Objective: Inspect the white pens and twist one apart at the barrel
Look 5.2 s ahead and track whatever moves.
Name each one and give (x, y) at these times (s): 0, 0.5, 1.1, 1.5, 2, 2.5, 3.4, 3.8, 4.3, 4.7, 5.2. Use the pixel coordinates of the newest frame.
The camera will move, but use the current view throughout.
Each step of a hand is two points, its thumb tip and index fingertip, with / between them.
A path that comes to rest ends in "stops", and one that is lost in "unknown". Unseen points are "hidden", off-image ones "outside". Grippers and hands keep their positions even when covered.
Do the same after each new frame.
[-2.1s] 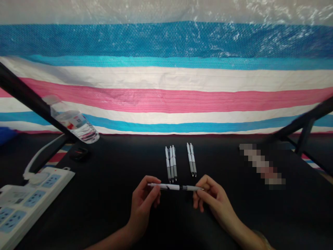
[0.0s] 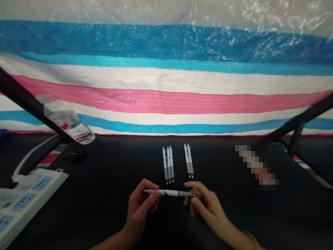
white pen with grey grip: (171, 193) (170, 190) (167, 188) (165, 193) (163, 191) (164, 170) (162, 162) (159, 159) (158, 158) (163, 161) (167, 154)
left hand: (156, 190)/(156, 192) (157, 186)/(157, 189) (164, 180)/(164, 169) (166, 177)/(162, 163) (162, 174)/(155, 158) (164, 155)/(157, 144) (164, 156)/(160, 145) (163, 155)/(160, 145) (161, 154)/(155, 144) (162, 159)/(161, 148) (168, 193)/(176, 163)
right hand: (190, 195)/(185, 195) (187, 195)/(189, 207) (175, 206)/(175, 209) (177, 198)/(173, 199) (178, 193)/(174, 195) (175, 172)/(173, 177) (177, 182)/(173, 185) (175, 184)/(172, 186) (180, 180)/(175, 182) (190, 170)/(185, 169) (195, 164)/(191, 162)

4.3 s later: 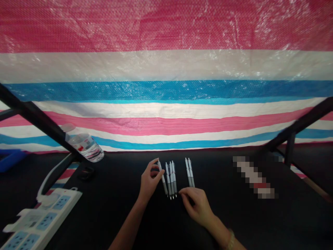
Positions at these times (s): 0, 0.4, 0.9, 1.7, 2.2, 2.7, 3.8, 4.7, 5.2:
white pen with grey grip: (163, 178) (167, 181) (170, 173) stops
white pen with grey grip: (188, 174) (188, 174) (188, 174) (188, 174) (188, 173) (176, 182) (170, 194) (169, 192) (169, 191)
left hand: (164, 170)/(159, 160) (166, 175)/(164, 163) (173, 208)/(179, 178) (176, 183)/(177, 171) (167, 175)/(169, 169) (169, 173)/(172, 171) (168, 179)/(170, 180) (167, 178)/(169, 178) (166, 177)/(169, 177)
right hand: (183, 195)/(178, 197) (192, 185)/(187, 184) (196, 178)/(193, 176) (188, 183)/(194, 186) (191, 181)/(192, 186) (183, 191)/(187, 204) (174, 207)/(171, 215) (175, 206)/(170, 215) (176, 209)/(171, 214)

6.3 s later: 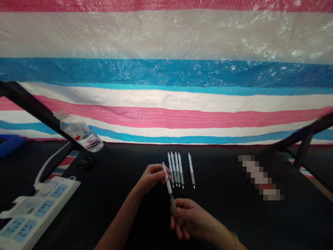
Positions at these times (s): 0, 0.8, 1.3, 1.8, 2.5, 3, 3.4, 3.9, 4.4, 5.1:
left hand: (167, 172)/(169, 172) (166, 171)/(167, 171) (160, 164)/(161, 164) (157, 162)/(158, 161) (158, 163)/(160, 163) (166, 174)/(166, 172) (168, 180)/(168, 178) (166, 180)/(167, 179) stops
right hand: (174, 208)/(172, 212) (175, 215)/(174, 211) (176, 217)/(172, 213) (176, 218)/(172, 214) (176, 219)/(173, 213) (176, 216)/(172, 212) (176, 216)/(173, 211) (175, 206)/(172, 215) (173, 207)/(171, 211) (175, 200)/(168, 213)

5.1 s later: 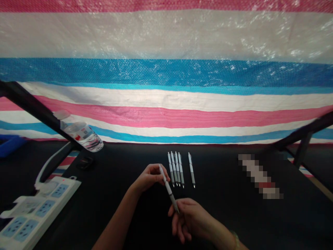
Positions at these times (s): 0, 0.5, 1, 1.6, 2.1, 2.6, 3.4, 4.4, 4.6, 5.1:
white pen with grey grip: (169, 190) (169, 190) (169, 189) (170, 189) (168, 184) (169, 183) (167, 181) (166, 176) (166, 177) (166, 175)
left hand: (165, 178)/(166, 176) (165, 178)/(166, 176) (165, 178)/(167, 177) (166, 177)/(167, 177) (169, 170)/(169, 158) (168, 167)/(166, 159) (167, 166)/(164, 158) (166, 163)/(162, 154) stops
right hand: (176, 199)/(169, 212) (176, 199)/(168, 212) (175, 201)/(169, 210) (176, 202)/(174, 213) (177, 199)/(168, 203) (174, 203)/(168, 200) (180, 193)/(175, 190) (242, 165)/(240, 156) (210, 170)/(204, 164) (182, 191)/(177, 191)

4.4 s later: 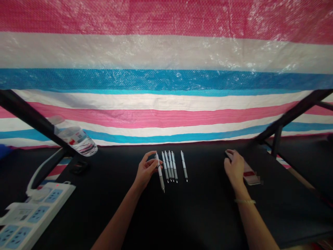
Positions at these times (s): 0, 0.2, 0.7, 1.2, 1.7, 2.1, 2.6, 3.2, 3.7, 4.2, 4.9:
white pen with grey grip: (184, 167) (184, 167) (184, 167) (184, 167) (184, 167) (184, 167) (184, 167) (190, 164) (181, 183) (173, 189) (170, 189)
left hand: (159, 160)/(156, 153) (160, 161)/(157, 155) (159, 160)/(156, 154) (158, 161)/(155, 156) (161, 158)/(157, 152) (163, 159)/(160, 153) (159, 173)/(157, 166) (162, 178)/(161, 170) (172, 190)/(171, 183) (163, 186)/(163, 192) (158, 184)/(163, 190)
right hand: (228, 158)/(226, 150) (199, 164)/(194, 159) (175, 185)/(170, 186) (177, 183)/(172, 186) (179, 182)/(174, 184) (184, 176)/(179, 176) (185, 176)/(191, 180) (201, 169)/(200, 172) (194, 177)/(195, 193) (190, 179)/(192, 201) (182, 188)/(179, 191)

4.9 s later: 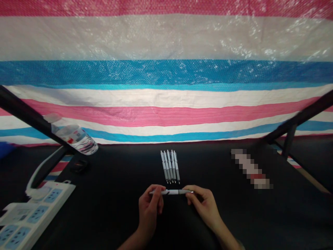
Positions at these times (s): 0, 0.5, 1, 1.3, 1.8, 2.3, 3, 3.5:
left hand: (159, 186)/(165, 192) (161, 191)/(159, 195) (159, 190)/(157, 195) (159, 190)/(157, 194) (159, 189)/(156, 194) (158, 189)/(156, 193) (154, 187)/(151, 190) (154, 187)/(151, 190)
right hand: (184, 192)/(181, 193) (187, 187)/(187, 199) (186, 191)/(186, 194) (187, 189)/(188, 195) (188, 186)/(190, 199) (187, 190)/(188, 191) (198, 186)/(199, 188) (199, 186)/(200, 187)

